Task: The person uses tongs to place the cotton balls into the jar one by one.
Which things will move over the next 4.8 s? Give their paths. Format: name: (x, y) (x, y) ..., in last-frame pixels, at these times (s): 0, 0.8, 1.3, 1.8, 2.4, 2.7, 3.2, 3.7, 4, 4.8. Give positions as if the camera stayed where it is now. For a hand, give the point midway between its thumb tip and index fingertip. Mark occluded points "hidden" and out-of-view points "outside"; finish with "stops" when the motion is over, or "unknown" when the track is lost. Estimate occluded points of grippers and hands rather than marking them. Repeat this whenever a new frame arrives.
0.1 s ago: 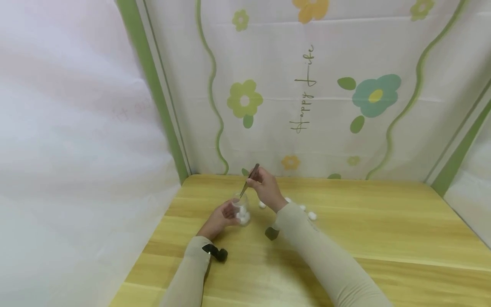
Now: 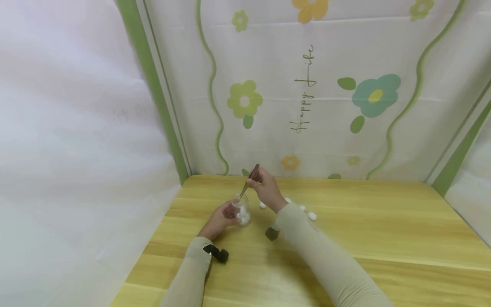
metal tweezers: (249, 180) (254, 177) (257, 175) (260, 177) (264, 180) (266, 181) (268, 183) (269, 186) (269, 188) (268, 192)
right hand: (248, 180) (252, 176) (256, 174) (259, 176) (263, 177) (265, 178) (267, 180) (269, 183) (269, 185) (267, 189)

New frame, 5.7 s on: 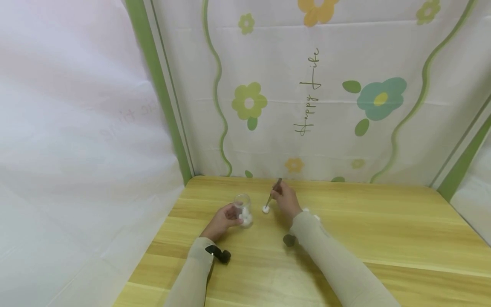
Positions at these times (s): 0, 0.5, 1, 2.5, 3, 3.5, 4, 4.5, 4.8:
metal tweezers: (273, 193) (274, 192) (275, 189) (265, 174) (261, 175) (255, 178) (253, 181) (252, 186) (252, 188)
white cotton ball: (265, 209) (267, 209) (267, 206) (253, 193) (250, 195) (245, 198) (242, 201) (242, 206) (242, 207)
right hand: (272, 191) (273, 190) (275, 186) (263, 173) (259, 174) (253, 177) (251, 180) (250, 185) (249, 187)

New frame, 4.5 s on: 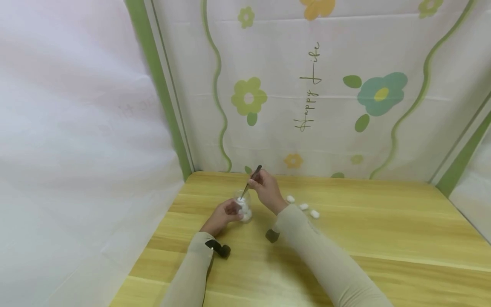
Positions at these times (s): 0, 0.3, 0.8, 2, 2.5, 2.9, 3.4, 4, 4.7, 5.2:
metal tweezers: (251, 182) (251, 183) (250, 184) (251, 182) (256, 178) (259, 174) (267, 172) (281, 174) (291, 178) (294, 182)
right hand: (249, 180) (248, 182) (248, 184) (249, 181) (254, 175) (258, 171) (266, 170) (280, 174) (291, 180) (294, 182)

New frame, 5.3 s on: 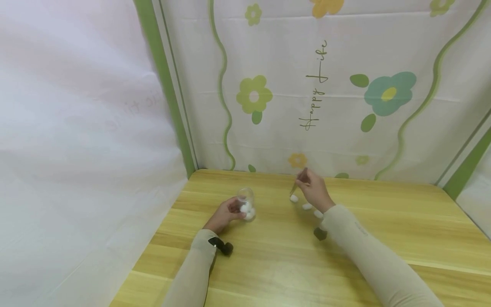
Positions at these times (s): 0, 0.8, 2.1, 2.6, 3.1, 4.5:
metal tweezers: (298, 182) (302, 185) (303, 186) (305, 182) (305, 180) (294, 172)
white cotton ball: (294, 199) (294, 199) (295, 198) (296, 196) (297, 194) (285, 186)
right hand: (299, 182) (301, 186) (304, 187) (305, 181) (306, 180) (295, 173)

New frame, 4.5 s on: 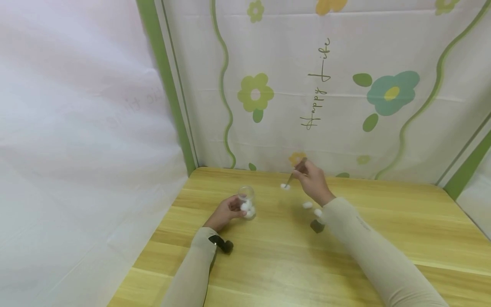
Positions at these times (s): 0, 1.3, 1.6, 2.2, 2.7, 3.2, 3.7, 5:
metal tweezers: (295, 171) (270, 169) (267, 168) (261, 171) (258, 174) (257, 177) (254, 179) (255, 181)
white cotton ball: (285, 186) (259, 184) (255, 185) (251, 188) (248, 191) (247, 194) (248, 197) (248, 202)
right hand: (296, 172) (269, 168) (265, 168) (259, 171) (256, 173) (254, 176) (252, 179) (252, 181)

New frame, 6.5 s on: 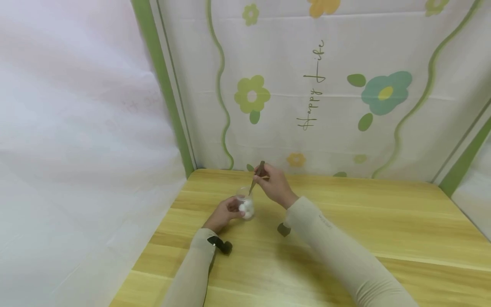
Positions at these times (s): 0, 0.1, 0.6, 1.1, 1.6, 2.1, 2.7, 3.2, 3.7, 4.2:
metal tweezers: (256, 177) (256, 177) (261, 176) (272, 175) (285, 177) (293, 180) (300, 183) (306, 185) (310, 189) (312, 192)
right hand: (253, 176) (254, 176) (258, 175) (270, 174) (284, 177) (292, 178) (300, 184) (306, 186) (310, 187) (313, 189)

